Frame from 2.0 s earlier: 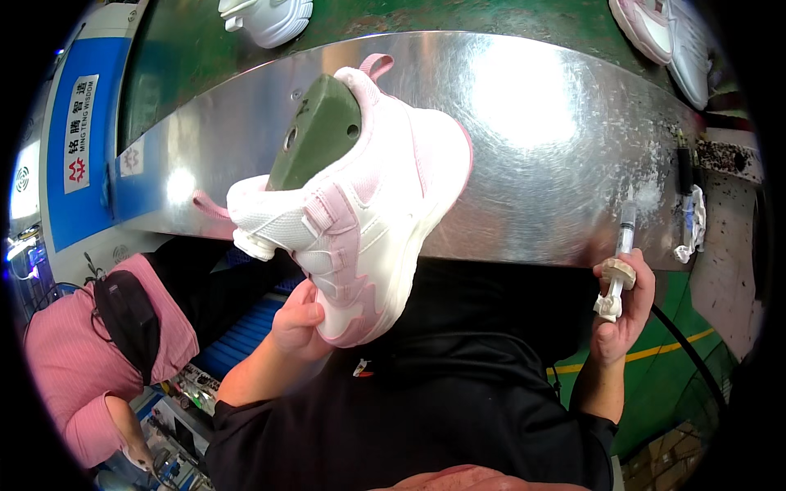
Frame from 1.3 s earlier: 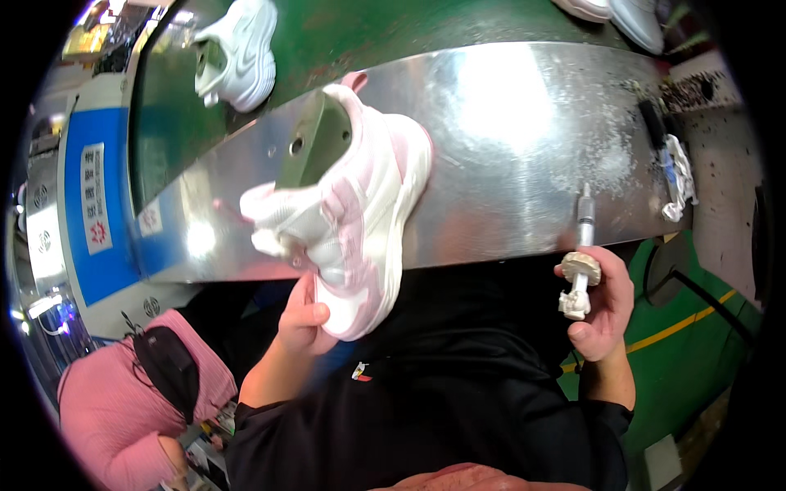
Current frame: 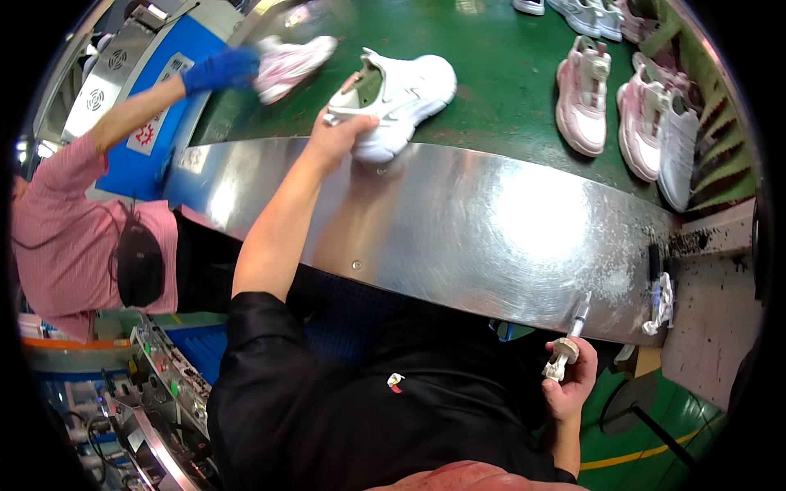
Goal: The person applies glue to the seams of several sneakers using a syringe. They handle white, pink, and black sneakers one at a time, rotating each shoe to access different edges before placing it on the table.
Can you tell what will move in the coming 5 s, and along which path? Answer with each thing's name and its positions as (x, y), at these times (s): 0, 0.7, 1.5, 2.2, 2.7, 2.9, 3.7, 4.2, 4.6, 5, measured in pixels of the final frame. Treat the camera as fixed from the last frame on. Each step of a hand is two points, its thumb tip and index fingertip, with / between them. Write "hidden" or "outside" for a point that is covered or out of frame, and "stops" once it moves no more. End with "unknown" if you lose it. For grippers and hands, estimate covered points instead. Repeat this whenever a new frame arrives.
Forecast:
clear glue syringe with wrapped plunger: (571, 338) (600, 338) (594, 322) (605, 329) (599, 298) (576, 264) (499, 226) (521, 233) (544, 257) (540, 263)
white sneaker: (395, 101) (443, 181) (443, 181) (451, 189) (455, 220) (445, 231) (432, 244) (435, 239) (436, 229) (436, 227)
pink and white sneaker: (292, 65) (292, 65) (326, 84) (334, 93) stops
left hand: (376, 122)/(361, 78) (400, 108)/(385, 84) (316, 83)/(305, 58) (450, 103)/(450, 109) (422, 157)/(440, 122) (418, 196)/(428, 123) (401, 232)/(433, 146) (403, 218)/(434, 136) (406, 200)/(416, 123) (398, 175)/(420, 133)
right hand: (544, 385)/(571, 337) (579, 370)/(607, 324) (584, 349)/(606, 306) (592, 364)/(609, 325) (619, 425)/(607, 308) (663, 410)/(602, 276) (630, 393)/(529, 229) (623, 420)/(538, 261) (629, 402)/(567, 276) (615, 391)/(558, 281)

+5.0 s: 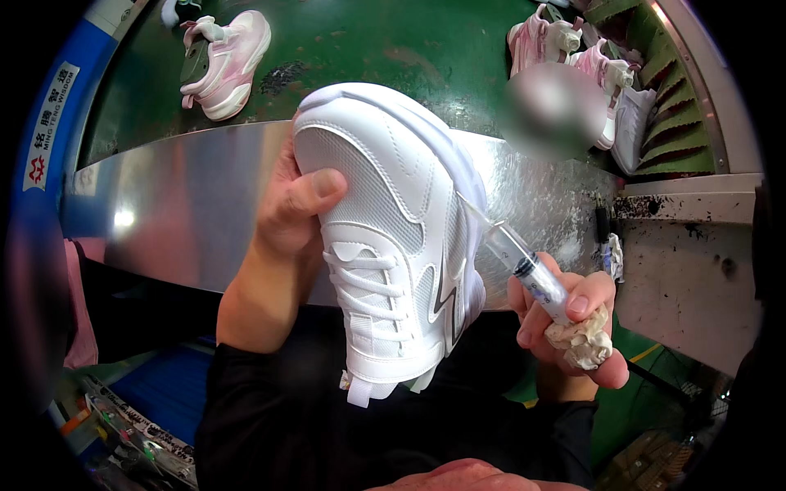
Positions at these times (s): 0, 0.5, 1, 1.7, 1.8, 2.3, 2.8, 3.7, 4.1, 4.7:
clear glue syringe with wrapped plunger: (538, 280) (525, 289) (507, 320) (499, 349) (498, 347) (487, 338) (457, 321) (450, 335) (447, 342) (485, 401)
white sneaker: (393, 239) (390, 232) (385, 232) (376, 239) (381, 231) (347, 250) (324, 255) (361, 280) (364, 286) (375, 293)
left hand: (335, 180)/(354, 110) (314, 154)/(354, 121) (303, 123)/(353, 111) (299, 107)/(358, 103) (301, 107)/(358, 105) (250, 166)/(294, 157) (229, 308)/(232, 266) (350, 387)/(372, 329) (357, 387)/(388, 333) (384, 386)/(410, 346)
right hand: (623, 397)/(570, 309) (607, 390)/(551, 317) (583, 405)/(529, 346) (560, 418)/(518, 368) (553, 419)/(516, 368) (519, 421)/(499, 362) (466, 407)/(466, 349) (464, 431)/(459, 365) (468, 438)/(455, 376) (520, 486)/(495, 429)

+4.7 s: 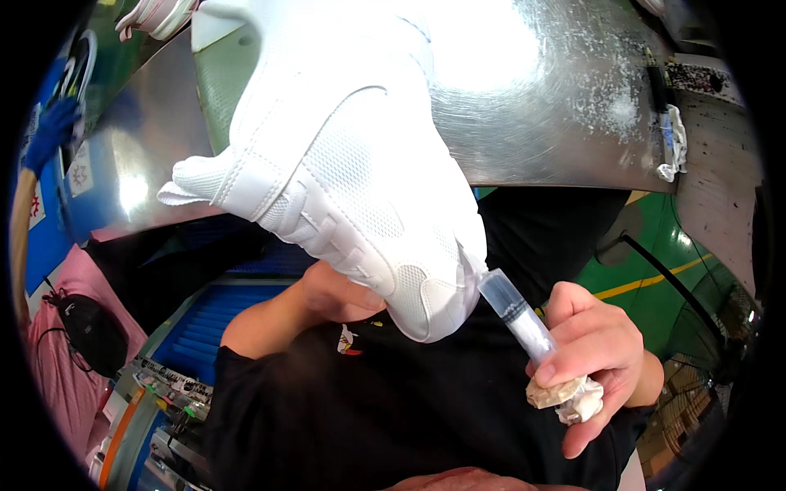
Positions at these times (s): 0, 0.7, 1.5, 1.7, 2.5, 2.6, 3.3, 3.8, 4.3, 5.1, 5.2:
clear glue syringe with wrapped plunger: (526, 327) (607, 359) (585, 320) (577, 316) (618, 291) (616, 227) (600, 106) (602, 107) (615, 149) (675, 167) (695, 152)
white sneaker: (350, 166) (430, 147) (442, 98) (442, 90) (436, 98) (372, 131) hidden hidden hidden hidden hidden
pink and white sneaker: (157, 15) (157, 15) (157, 15) (157, 15) (157, 15) (157, 15) (157, 15) outside (296, 47) (394, 78) (387, 81)
left hand: (386, 299)/(420, 239) (500, 234)/(539, 201) (547, 202)/(571, 174) (550, 196)/(576, 174) (499, 238)/(525, 194) (409, 280)/(444, 205) outside outside (251, 140)/(183, 55) outside (305, 15)/outside
right hand: (560, 466)/(538, 379) (560, 472)/(588, 407) (529, 375)/(555, 352) (525, 359)/(549, 343) (542, 338)/(595, 305) (553, 284)/(604, 238) (550, 155)/(589, 113) (549, 151)/(588, 112) (576, 212)/(606, 159) (696, 367)/(696, 204) unknown

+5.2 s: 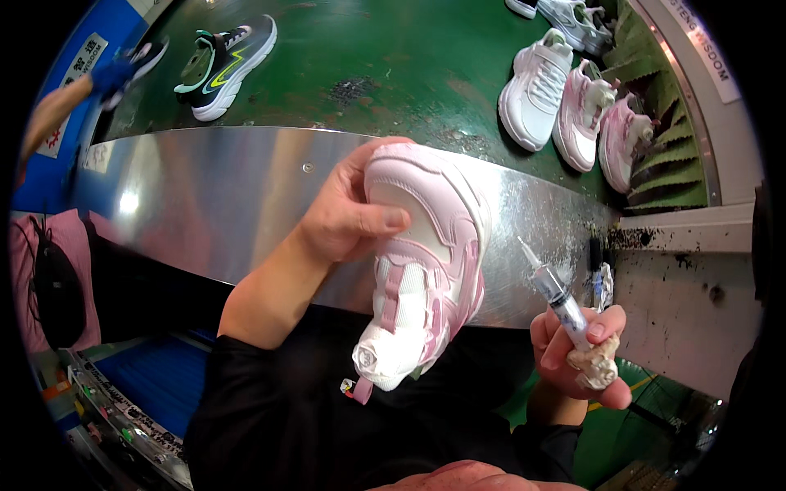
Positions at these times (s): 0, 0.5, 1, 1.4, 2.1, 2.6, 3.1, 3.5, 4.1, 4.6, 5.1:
clear glue syringe with wrapped plunger: (569, 313) (536, 290) (547, 287) (538, 289) (512, 308) (506, 338) (501, 349) (501, 351) (491, 354) (475, 329) (458, 322)
pink and white sneaker: (422, 264) (430, 277) (430, 276) (422, 267) (408, 249) (402, 255) (395, 256) (392, 255) (392, 251) (410, 252) (346, 276)
left hand: (405, 226)/(418, 142) (410, 271)/(434, 169) (409, 265)/(429, 163) (401, 239)/(413, 147) (374, 184)/(399, 147) (349, 159)/(387, 148) (347, 145)/(382, 140) (351, 142)/(382, 138) (350, 142)/(393, 145) (351, 284)/(365, 222) (302, 330)/(292, 290)
right hand: (623, 411)/(590, 334) (648, 389)/(573, 316) (645, 386)/(578, 314) (625, 386)/(568, 314) (578, 389)/(531, 329) (565, 408)/(523, 355) (555, 417)/(519, 369) (555, 415)/(520, 368) (527, 424)/(502, 375) (493, 407)/(483, 354) (462, 398)/(464, 346)

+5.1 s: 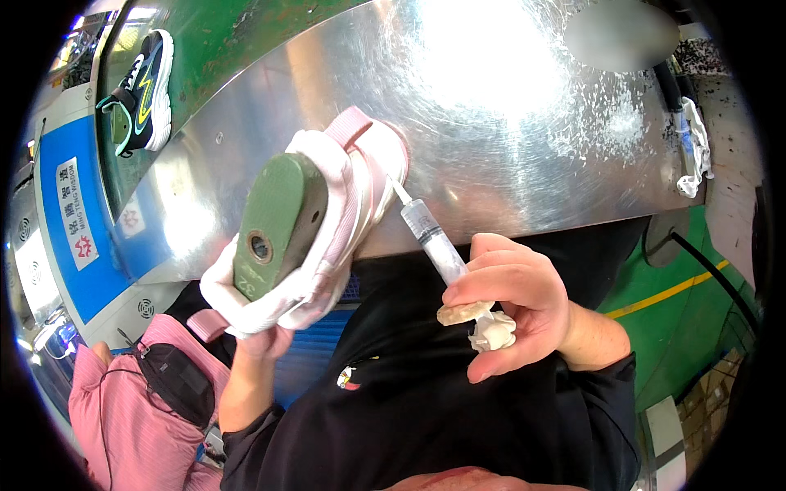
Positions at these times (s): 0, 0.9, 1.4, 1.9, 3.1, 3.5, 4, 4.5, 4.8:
clear glue syringe with wrapped plunger: (442, 254) (485, 363) (557, 415) (561, 397) (620, 383) (588, 379) (604, 262) (598, 195) (614, 194)
pink and white sneaker: (313, 221) (334, 233) (364, 235) (382, 224) (359, 231) (358, 243) (346, 223) outside outside
left hand: (285, 301)/(277, 256) (384, 334)/(427, 283) (446, 315)/(489, 276) (479, 282)/(516, 239) (434, 311)/(474, 275) (433, 315)/(468, 277) (411, 313)/(448, 265) (285, 66)/(305, 40) outside
right hand: (466, 374)/(449, 299) outside/(483, 419) outside/(526, 470) (501, 476)/(520, 447) (505, 474)/(560, 462) (489, 462)/(536, 439) (608, 409)/(623, 254) (635, 301)/(598, 197) (608, 246)/(604, 228)

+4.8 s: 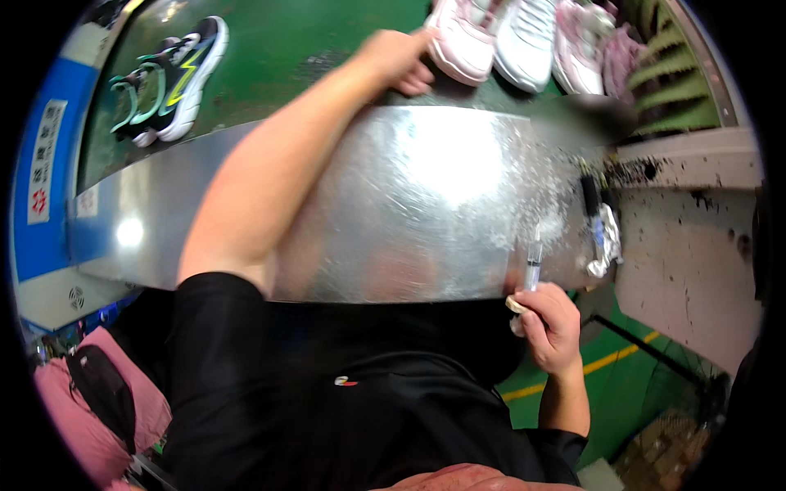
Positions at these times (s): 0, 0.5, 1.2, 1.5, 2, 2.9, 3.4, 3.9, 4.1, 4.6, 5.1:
clear glue syringe with wrapped plunger: (531, 276) (565, 271) (558, 290) (558, 290) (557, 304) (402, 312) (367, 307) (426, 283) (437, 274) (443, 269) (446, 283)
black sneaker with yellow and mint accents: (181, 83) (178, 78) (227, 143) (295, 177) (325, 183) (338, 247) (334, 262) (330, 241) (320, 236) (302, 230) (309, 222)
left hand: (424, 37)/(422, 56) (151, 131)/(143, 126) (210, 185)/(175, 131) (245, 224)/(220, 160) (286, 76)/(297, 74) (262, 273)/(280, 144) (253, 284)/(278, 150) (262, 234)/(265, 117) (256, 211)/(266, 111) (228, 179)/(272, 116) (228, 151)/(269, 118)
right hand: (523, 311)/(521, 299) (567, 301)/(568, 297) (562, 318)/(554, 301) (542, 337)/(557, 286) (547, 386)/(563, 309) outside/(434, 415) outside/(389, 399) outside/(472, 347) (569, 450)/(477, 328) (557, 413)/(468, 309) (535, 408)/(463, 318)

